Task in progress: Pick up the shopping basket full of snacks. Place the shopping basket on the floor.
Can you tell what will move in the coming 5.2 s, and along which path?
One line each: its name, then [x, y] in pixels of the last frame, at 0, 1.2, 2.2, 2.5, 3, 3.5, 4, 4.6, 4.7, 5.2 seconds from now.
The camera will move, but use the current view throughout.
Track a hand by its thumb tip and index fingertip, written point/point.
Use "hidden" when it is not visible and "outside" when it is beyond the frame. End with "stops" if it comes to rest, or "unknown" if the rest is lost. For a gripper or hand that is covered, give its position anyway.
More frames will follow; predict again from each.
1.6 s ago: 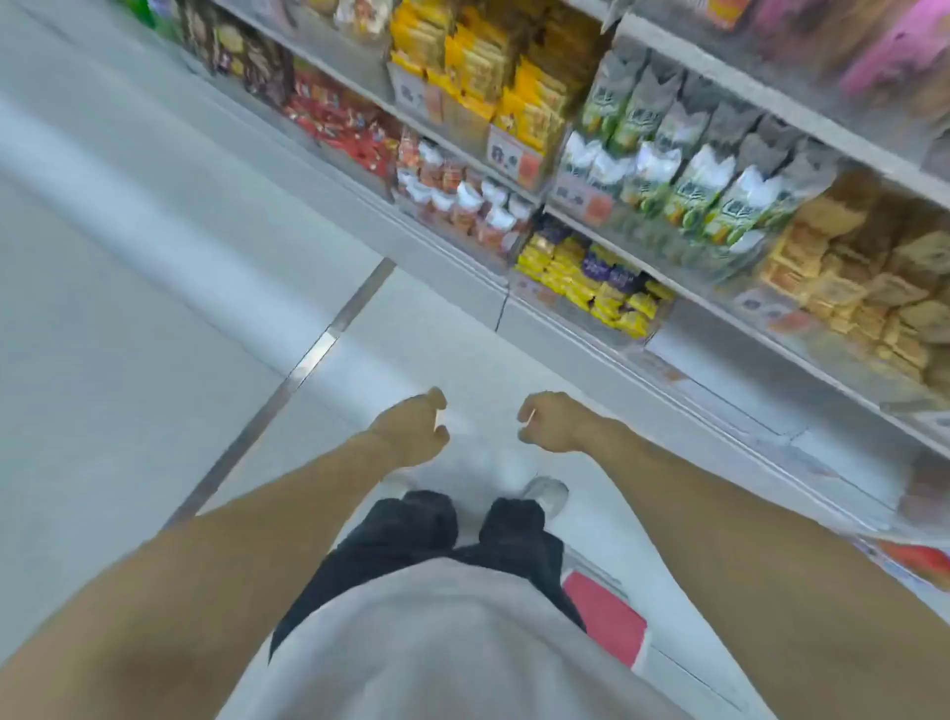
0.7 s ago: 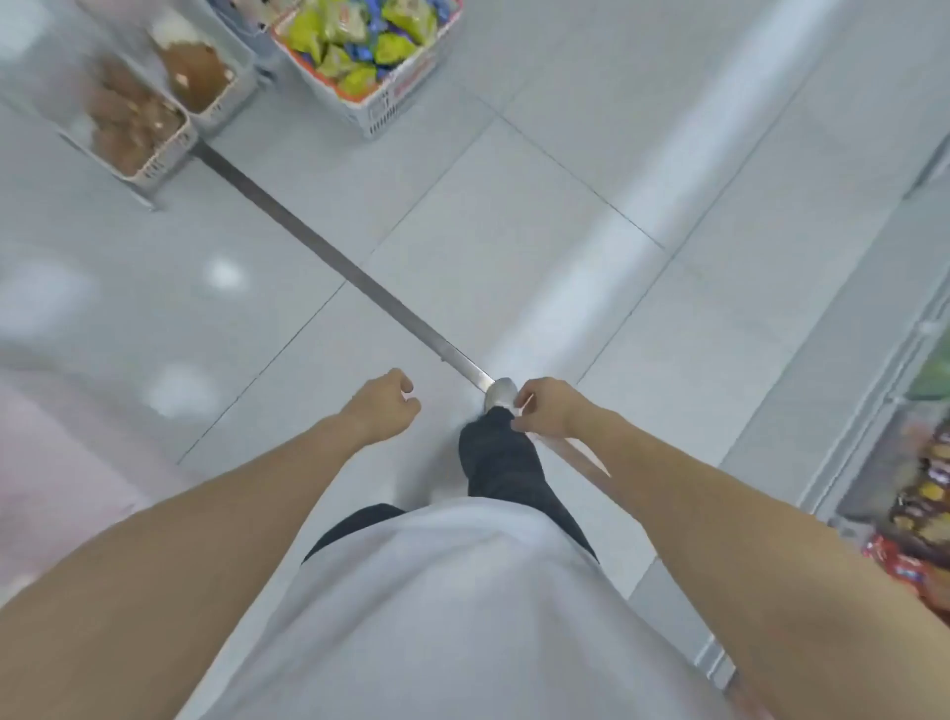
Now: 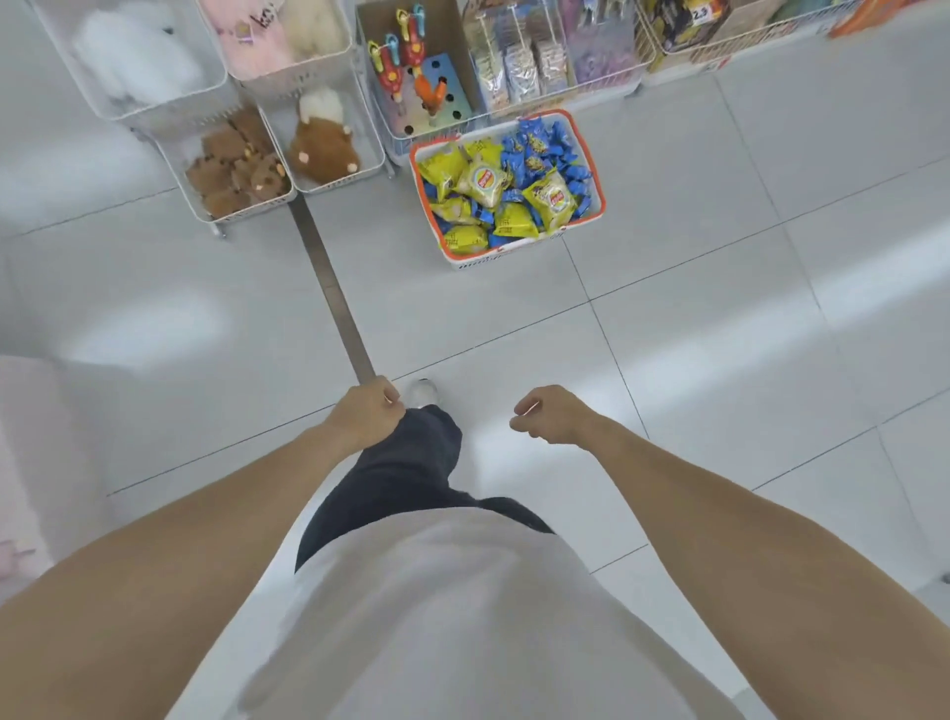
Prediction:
white shopping basket with orange handles: [508, 189] [508, 189] [512, 173] [511, 155] [480, 200] [461, 451] outside outside outside outside
yellow Lay's chip bag: [551, 197] [551, 197] [553, 152] [570, 113] [555, 116] [490, 393] outside outside outside outside
yellow Lay's chip bag: [482, 181] [482, 181] [490, 145] [491, 122] [470, 197] [486, 516] outside outside outside outside
left hand: [394, 403]/[394, 404] [453, 204]/[446, 213] [491, 152]/[489, 151] [484, 134]/[482, 131] [461, 211]/[478, 209] [475, 563]/[490, 540] outside outside outside outside
right hand: [511, 423]/[518, 416] [582, 164]/[600, 161] [558, 153]/[564, 141] [570, 97]/[573, 91] [514, 101]/[523, 81] [429, 405]/[436, 396] outside outside outside outside

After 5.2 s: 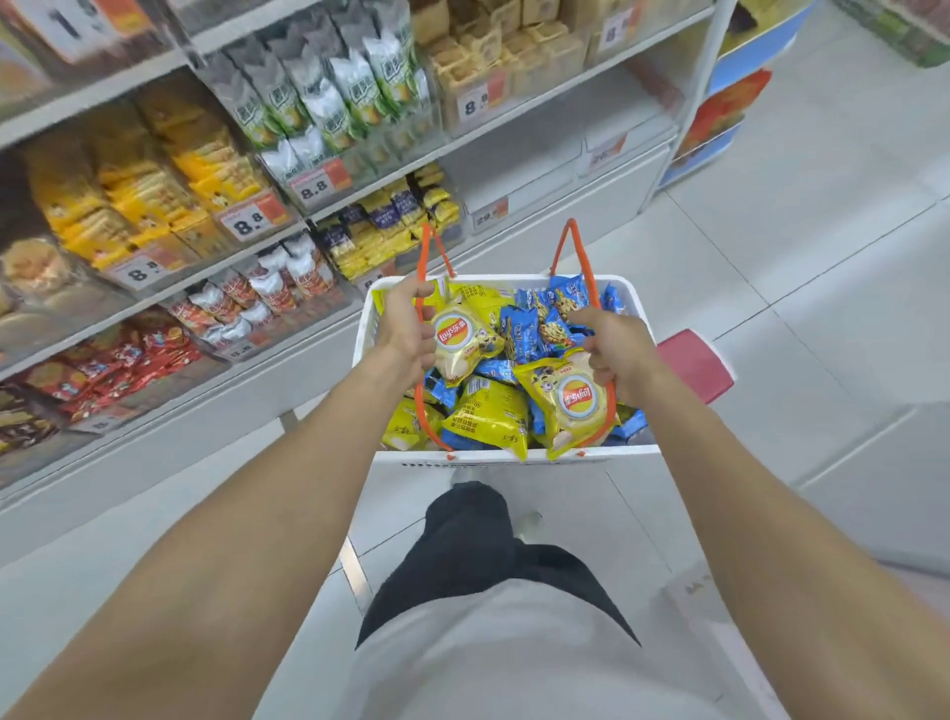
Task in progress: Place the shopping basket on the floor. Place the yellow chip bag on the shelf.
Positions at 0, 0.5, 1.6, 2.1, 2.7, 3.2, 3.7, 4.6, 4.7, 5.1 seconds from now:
white shopping basket with orange handles: [508, 368] [585, 242] [611, 264] [593, 277] stops
yellow Lay's chip bag: [570, 398] [651, 244] [659, 254] [642, 273] [637, 273] [630, 231] [616, 233] [563, 180] [551, 162] [481, 161]
yellow Lay's chip bag: [462, 337] [544, 216] [589, 265] [571, 283] stops
left hand: [434, 292]/[428, 315] [530, 179]/[528, 192] [567, 263]/[576, 267] [564, 268]/[545, 275] [593, 278]/[580, 263] [630, 228]/[609, 226] [612, 230]/[597, 218] [541, 185]/[526, 168] [527, 179]/[505, 167] [498, 201]/[488, 200]
right hand: [570, 317]/[574, 328] [646, 175]/[657, 183] [666, 214]/[688, 217] [659, 222]/[662, 227] [633, 263]/[626, 255] [631, 222]/[624, 221] [618, 221]/[599, 201] [568, 185]/[557, 172] [553, 171]/[550, 150] [482, 168]/[479, 150]

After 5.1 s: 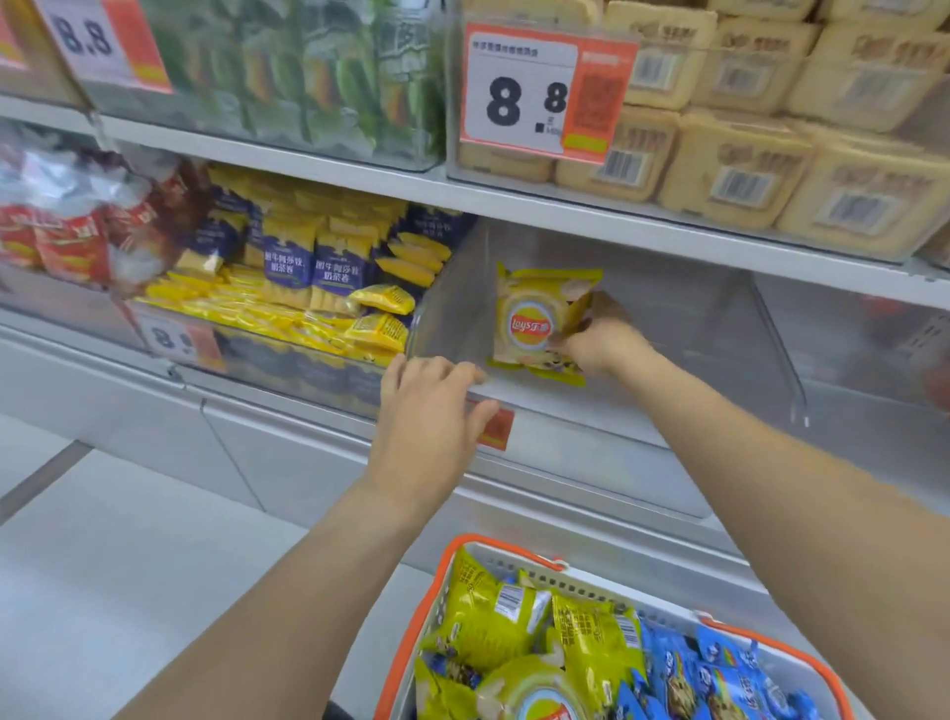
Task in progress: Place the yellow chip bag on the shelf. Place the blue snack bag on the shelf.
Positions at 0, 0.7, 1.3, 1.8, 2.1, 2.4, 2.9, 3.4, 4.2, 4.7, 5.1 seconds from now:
yellow Lay's chip bag: [539, 324] [522, 292] stops
small blue cookie bag: outside outside outside outside outside [715, 667] [825, 567] [879, 408] [746, 352] [769, 368] [769, 368]
left hand: [493, 401]/[480, 383] [497, 391]/[482, 393] [507, 405]/[502, 370] outside/[624, 674] outside/[635, 680] outside/[703, 644] [839, 612]/[799, 563] [830, 490]/[794, 382] [803, 490]/[759, 397] [817, 497]/[773, 392] [737, 608]/[747, 570]
right hand: [537, 341]/[558, 316] [525, 289]/[541, 289] [571, 349]/[570, 339] outside/[630, 669] outside/[641, 681] outside/[707, 619] [870, 646]/[834, 579] [883, 414]/[894, 385] [772, 362]/[755, 336] [844, 373]/[829, 358] [764, 668]/[753, 631]

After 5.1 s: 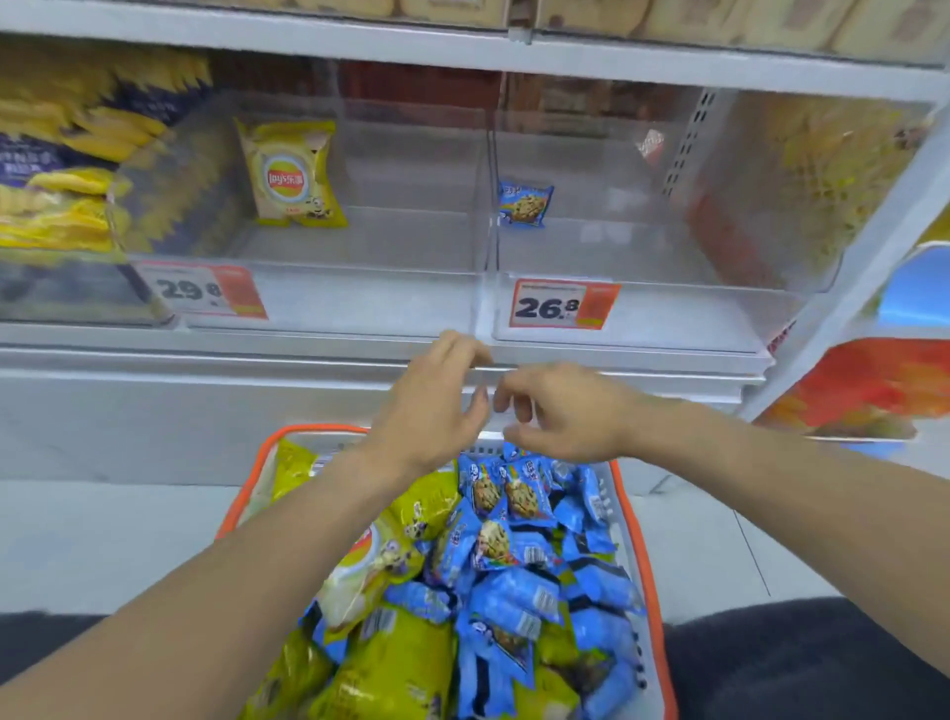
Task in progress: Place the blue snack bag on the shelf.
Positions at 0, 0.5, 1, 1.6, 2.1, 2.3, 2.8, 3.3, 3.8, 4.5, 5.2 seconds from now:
small blue cookie bag: [525, 491] [515, 481] [509, 451] [561, 301] [568, 213] [531, 207] [526, 206] stops
small blue cookie bag: [494, 540] [494, 540] [494, 540] [494, 540] [494, 540] [494, 540] [494, 540] [494, 540] [494, 540] [494, 541] [490, 497]
left hand: [482, 391]/[487, 358] [500, 526]/[480, 475] [504, 447]/[499, 432] [528, 349]/[509, 318] [516, 305]/[491, 205] [513, 308]/[482, 208] [509, 312]/[477, 215] [510, 310]/[479, 218] [515, 300]/[482, 204] [469, 567]/[486, 505] [491, 512]/[482, 450]
right hand: [504, 428]/[501, 406] [521, 521]/[524, 447] [538, 468]/[514, 426] [573, 315]/[573, 271] [576, 222]/[586, 196] [539, 214]/[543, 192] [525, 211]/[547, 180] [520, 215]/[546, 185] [563, 188]/[569, 185] [519, 557]/[510, 504] [512, 515]/[490, 468]

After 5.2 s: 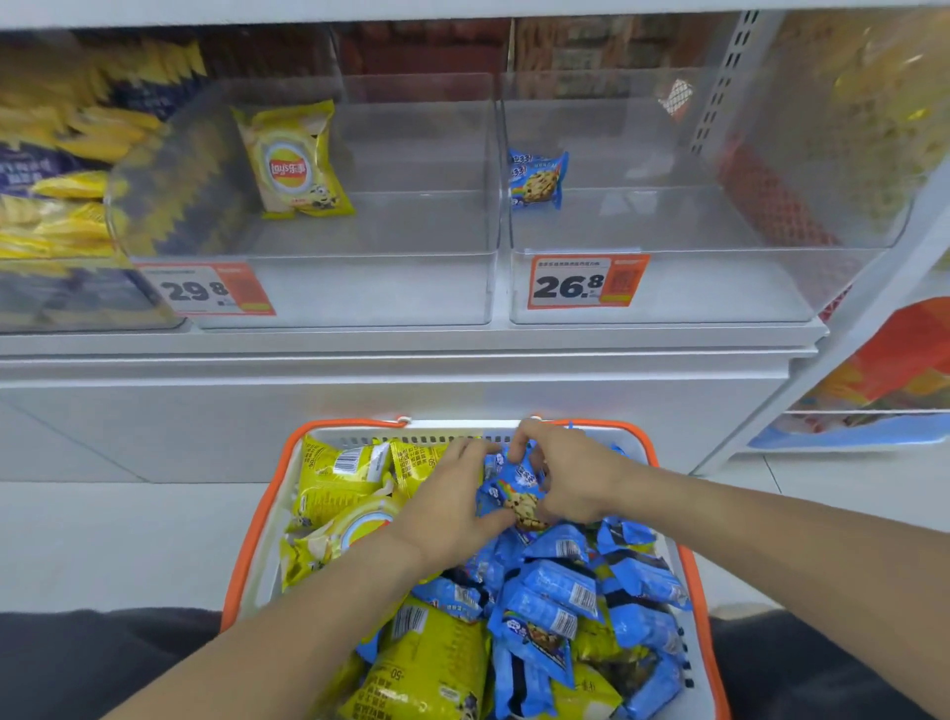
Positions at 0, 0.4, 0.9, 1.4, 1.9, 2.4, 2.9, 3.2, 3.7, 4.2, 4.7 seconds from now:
small blue cookie bag: [515, 491] [520, 398] [611, 169] [543, 186] stops
small blue cookie bag: [490, 537] [490, 537] [490, 537] [490, 537] [490, 537] [490, 537] [490, 537] [490, 537] [504, 538] [500, 424] [555, 200]
left hand: [517, 507]/[505, 442] [525, 409]/[502, 383] [531, 260]/[482, 167] [534, 271]/[488, 191] [534, 274]/[486, 196] [534, 278]/[488, 200] [492, 407]/[507, 371] [489, 525]/[473, 515] [491, 508]/[473, 472] [500, 452]/[500, 435] [497, 293]/[479, 230]
right hand: [540, 510]/[514, 461] [524, 404]/[538, 357] [615, 212]/[632, 166] [547, 204]/[547, 179] [546, 205]/[540, 161] [568, 172]/[555, 123] [551, 284]/[526, 276] [509, 534]/[511, 497] [508, 524]/[502, 511] [517, 427]/[519, 394] [577, 235]/[589, 178]

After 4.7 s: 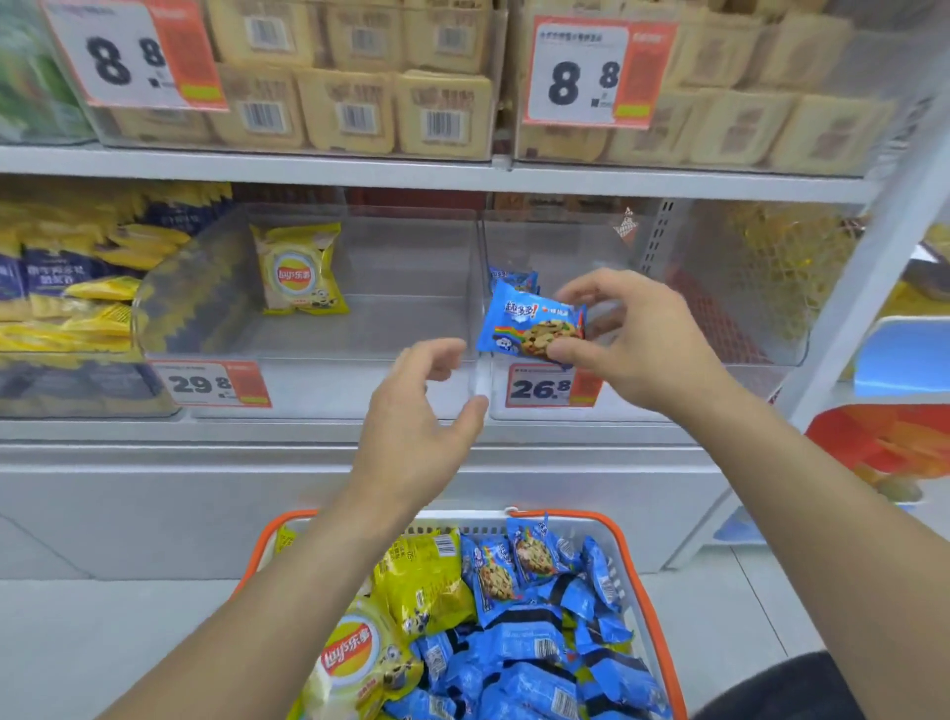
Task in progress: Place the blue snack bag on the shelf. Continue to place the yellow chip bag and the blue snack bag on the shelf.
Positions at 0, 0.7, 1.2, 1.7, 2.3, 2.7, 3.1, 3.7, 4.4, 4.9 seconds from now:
yellow Lay's chip bag: [353, 656] [353, 656] [353, 656] [353, 656] [353, 656] [350, 674] [314, 653] [203, 283] [249, 281] [247, 283]
small blue cookie bag: [528, 325] [514, 304] [511, 307] [518, 314] [518, 314] [518, 314] [518, 314] [518, 314] hidden hidden
left hand: [481, 397]/[466, 345] [514, 385]/[476, 308] [515, 377]/[476, 310] [515, 384]/[471, 310] [382, 565]/[386, 524] [343, 656]/[323, 606] [308, 661]/[326, 587] [239, 342]/[225, 327] [233, 372]/[234, 352] [233, 358]/[237, 344]
right hand: [547, 352]/[556, 309] [522, 318]/[532, 290] [513, 316]/[527, 292] [517, 291]/[540, 264] [443, 456]/[447, 452] [366, 652]/[389, 563] [338, 660]/[354, 599] [278, 325]/[318, 261] [269, 301]/[303, 270] [281, 272]/[311, 270]

